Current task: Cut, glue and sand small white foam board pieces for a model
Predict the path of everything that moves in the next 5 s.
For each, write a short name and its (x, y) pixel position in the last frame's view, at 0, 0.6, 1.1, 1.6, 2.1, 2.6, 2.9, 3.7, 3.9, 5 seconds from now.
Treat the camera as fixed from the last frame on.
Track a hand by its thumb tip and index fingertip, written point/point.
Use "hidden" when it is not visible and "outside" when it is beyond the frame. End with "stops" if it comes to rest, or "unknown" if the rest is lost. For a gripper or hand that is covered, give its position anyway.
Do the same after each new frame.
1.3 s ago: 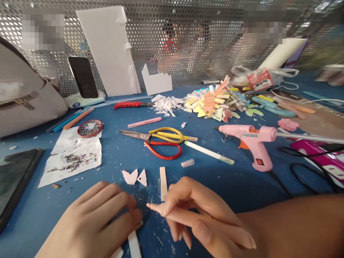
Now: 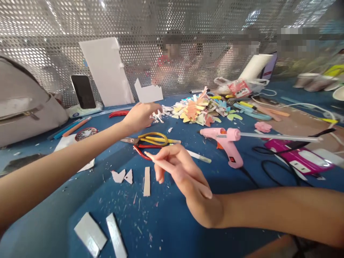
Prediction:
peach marker pen: (177, 173) (188, 156) (184, 162) (183, 165) (185, 166) (191, 159) (189, 160) stops
left hand: (161, 120)/(162, 116) (165, 257)/(165, 249) (163, 228)/(162, 237) (161, 233)/(160, 244) (153, 241)/(153, 252) (168, 184)/(166, 187) (168, 183)/(168, 188) (165, 200)/(164, 204) (168, 200)/(167, 207) (165, 198)/(165, 204)
right hand: (171, 166)/(155, 162) (184, 146)/(169, 142) (179, 151)/(166, 149) (175, 152)/(162, 151) (177, 154)/(164, 152) (187, 145)/(171, 144) (183, 145)/(167, 146) (182, 147)/(166, 146) (180, 147)/(164, 150) (178, 147)/(161, 149)

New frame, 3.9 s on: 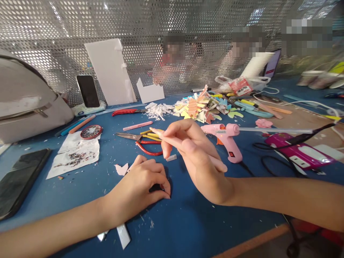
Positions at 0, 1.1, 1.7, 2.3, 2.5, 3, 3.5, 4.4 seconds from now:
peach marker pen: (187, 148) (186, 148) (186, 149) (185, 150) (186, 149) (204, 140) (210, 146) (193, 193)
left hand: (169, 192)/(168, 197) (166, 190)/(166, 195) (168, 192)/(168, 198) (170, 192)/(170, 198) (173, 194)/(174, 201) (215, 203)/(213, 202) (214, 205)/(214, 205) (177, 112)/(175, 105)
right hand: (179, 135)/(165, 138) (177, 136)/(162, 137) (176, 137)/(160, 142) (176, 139)/(160, 144) (176, 138)/(161, 142) (196, 124)/(180, 124) (197, 127)/(180, 130) (179, 188)/(164, 192)

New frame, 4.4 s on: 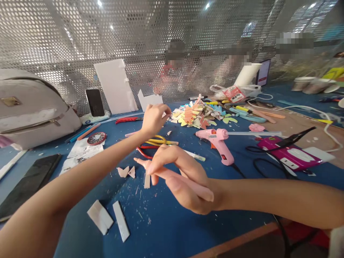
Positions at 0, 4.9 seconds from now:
peach marker pen: (173, 178) (150, 187)
right hand: (165, 176)/(152, 176) (145, 183)/(159, 188)

